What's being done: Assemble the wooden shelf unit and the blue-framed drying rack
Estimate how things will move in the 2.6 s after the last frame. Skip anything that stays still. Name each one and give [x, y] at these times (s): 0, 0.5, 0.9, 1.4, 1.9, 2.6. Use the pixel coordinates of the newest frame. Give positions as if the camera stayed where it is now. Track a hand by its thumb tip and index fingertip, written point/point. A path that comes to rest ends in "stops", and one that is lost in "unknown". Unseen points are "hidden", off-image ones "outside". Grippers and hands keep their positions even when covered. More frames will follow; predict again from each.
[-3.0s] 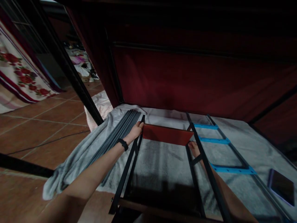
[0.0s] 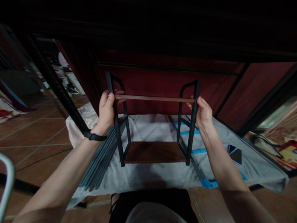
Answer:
two-tier wooden shelf with black frame: [155, 127] [152, 130] [153, 132] [152, 135] [154, 137] [154, 137]
left hand: [114, 93]/[116, 93] [111, 123]/[116, 116] [112, 135]/[117, 126] [96, 143]/[104, 134] [100, 144]/[105, 141] [103, 143]/[104, 143]
right hand: [197, 97]/[194, 98] [202, 120]/[195, 118] [210, 130]/[201, 127] [206, 135]/[207, 133] [206, 136]/[209, 137] [206, 139]/[206, 134]

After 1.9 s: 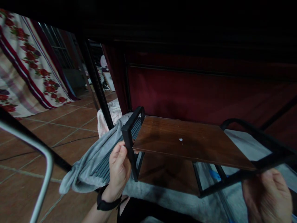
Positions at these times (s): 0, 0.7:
right hand: [259, 169]/[264, 172] [257, 173]/[257, 166]

